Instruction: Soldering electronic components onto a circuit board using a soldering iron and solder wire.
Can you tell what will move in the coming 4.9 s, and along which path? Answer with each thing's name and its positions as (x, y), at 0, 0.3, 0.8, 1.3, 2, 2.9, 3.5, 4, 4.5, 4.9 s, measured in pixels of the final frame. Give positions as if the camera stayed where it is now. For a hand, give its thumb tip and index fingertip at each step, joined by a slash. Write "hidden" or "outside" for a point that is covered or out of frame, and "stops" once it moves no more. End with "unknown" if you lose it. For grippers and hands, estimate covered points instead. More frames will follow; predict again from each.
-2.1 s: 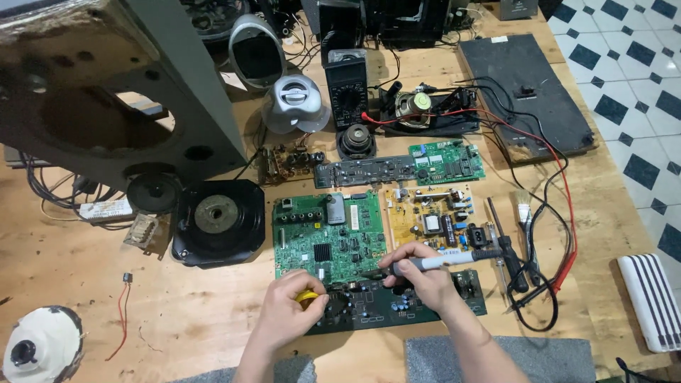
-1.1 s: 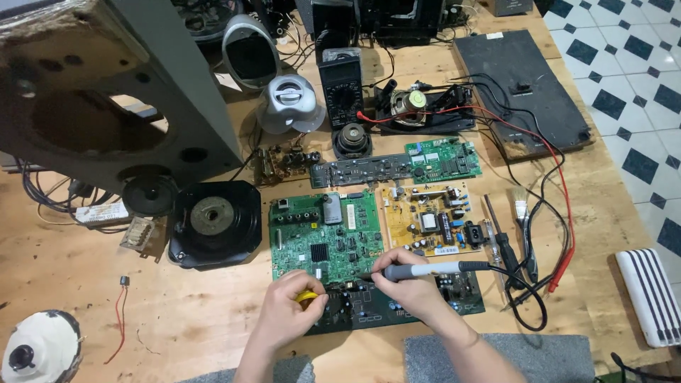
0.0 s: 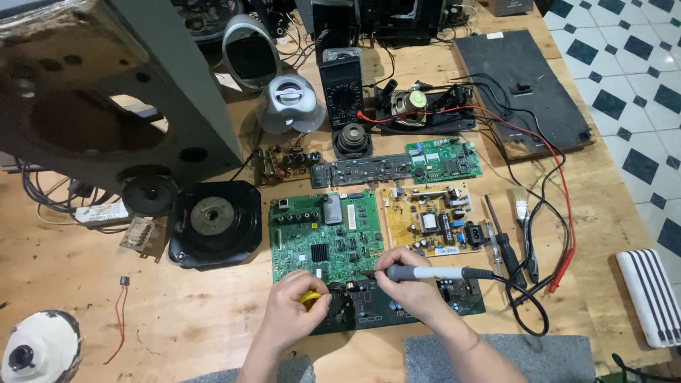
grey and white soldering iron: (426, 273) (426, 273) (425, 274) (425, 275) (425, 274) (440, 264) (433, 267) (428, 275) (427, 280) (425, 280)
left hand: (327, 295)/(323, 300) (328, 295)/(325, 299) (327, 291)/(324, 296) (324, 289)/(323, 293) (322, 287)/(319, 290) (334, 289)/(329, 295) (333, 286)/(330, 290) (340, 291)/(334, 296) (348, 298)/(339, 320) (351, 297)/(341, 318)
right hand: (375, 273)/(382, 271) (375, 273)/(382, 272) (375, 271)/(381, 270) (376, 269)/(382, 268) (374, 271)/(381, 267) (388, 261)/(395, 261) (382, 263)/(389, 261) (377, 268)/(383, 263) stops

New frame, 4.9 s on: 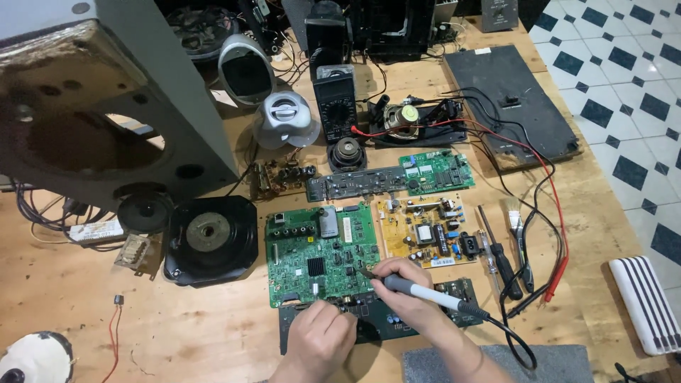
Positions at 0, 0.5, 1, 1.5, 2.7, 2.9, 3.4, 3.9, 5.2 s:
grey and white soldering iron: (421, 292) (419, 292) (443, 279) (438, 275) (433, 280) (432, 281) (426, 282) (430, 283) (457, 295)
yellow solder wire spool: hidden hidden (338, 328) (324, 306) hidden hidden hidden hidden (344, 292)
left hand: (348, 311)/(339, 332) (349, 310)/(343, 324) (358, 316)/(350, 319) (343, 303)/(336, 294) (352, 272)/(353, 278) (355, 274)/(356, 279) stops
right hand: (372, 280)/(379, 278) (371, 281)/(378, 280) (388, 270)/(395, 272) (386, 265)/(393, 260) (385, 266)/(390, 259) (384, 266)/(390, 259) (382, 266)/(386, 261) (383, 267)/(389, 263) (402, 277)/(407, 277)

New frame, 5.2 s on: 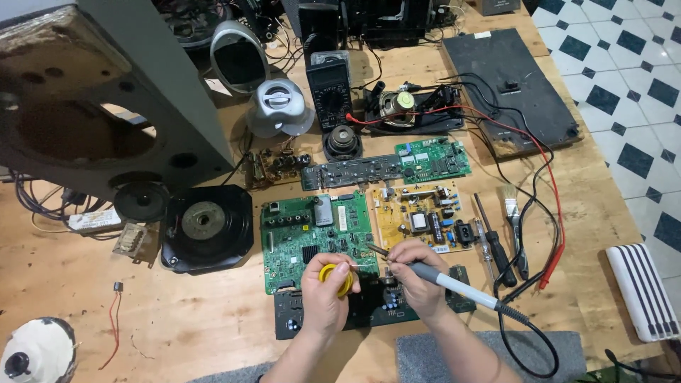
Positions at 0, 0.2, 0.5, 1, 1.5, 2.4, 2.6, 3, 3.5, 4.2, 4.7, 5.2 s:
grey and white soldering iron: (446, 281) (447, 282) (447, 282) (454, 270) (444, 281) (465, 272) (478, 274) (483, 263) (506, 271) (469, 308) (439, 265) (430, 263)
yellow solder wire spool: (335, 279) (335, 277) (331, 277) (320, 276) (324, 277) (320, 274) (326, 277) (328, 278) (336, 281) (331, 277) (324, 270) (329, 269)
left hand: (346, 263)/(345, 266) (345, 262)/(343, 264) (342, 262)/(340, 264) (333, 261)/(331, 262) (337, 262)/(336, 263) (332, 260)/(331, 262) (343, 266)/(341, 268) (344, 266)/(343, 266) (355, 270)/(353, 270) (349, 265)/(348, 267) (340, 259)/(339, 265) (341, 256)/(339, 260)
right hand: (391, 264)/(396, 264) (395, 263)/(398, 264) (399, 262)/(401, 265) (401, 254)/(401, 249) (395, 259)/(394, 259) (415, 250)/(413, 255) (431, 245)/(426, 251) (436, 236)/(432, 242) (477, 230)/(470, 238) (417, 283)/(412, 281) (391, 249)/(395, 255) (384, 249)/(391, 253)

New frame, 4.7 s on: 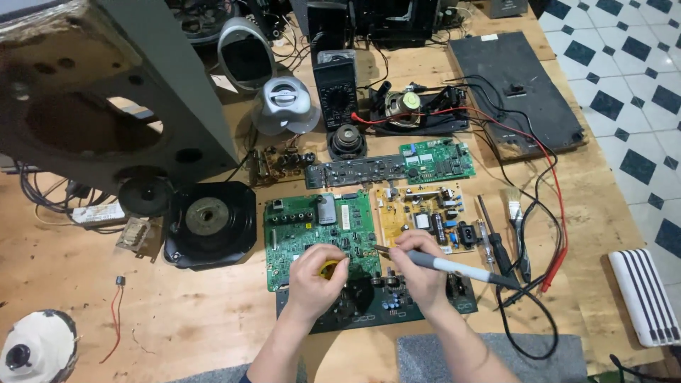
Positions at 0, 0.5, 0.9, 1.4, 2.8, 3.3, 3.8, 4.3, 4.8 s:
grey and white soldering iron: (444, 265) (435, 263) (433, 264) (431, 264) (428, 267) (425, 269) (423, 270) stops
right hand: (396, 248)/(400, 254) (389, 248)/(395, 252) (386, 250)/(393, 253) (385, 250)/(391, 253) (383, 249)/(390, 251) (380, 254)/(385, 254) stops

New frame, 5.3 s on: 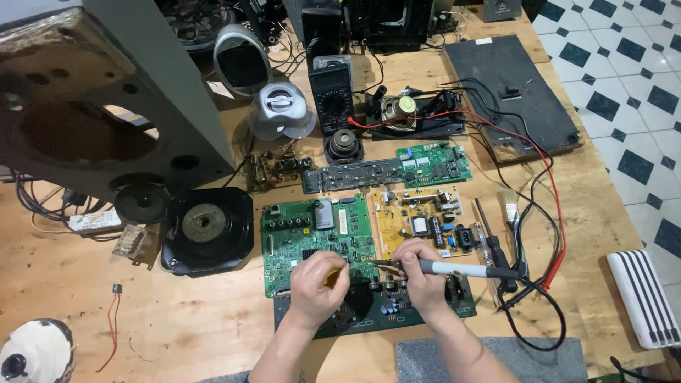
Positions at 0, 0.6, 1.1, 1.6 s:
grey and white soldering iron: (445, 268) (433, 271) stops
right hand: (405, 252)/(396, 258) (393, 253)/(391, 259) stops

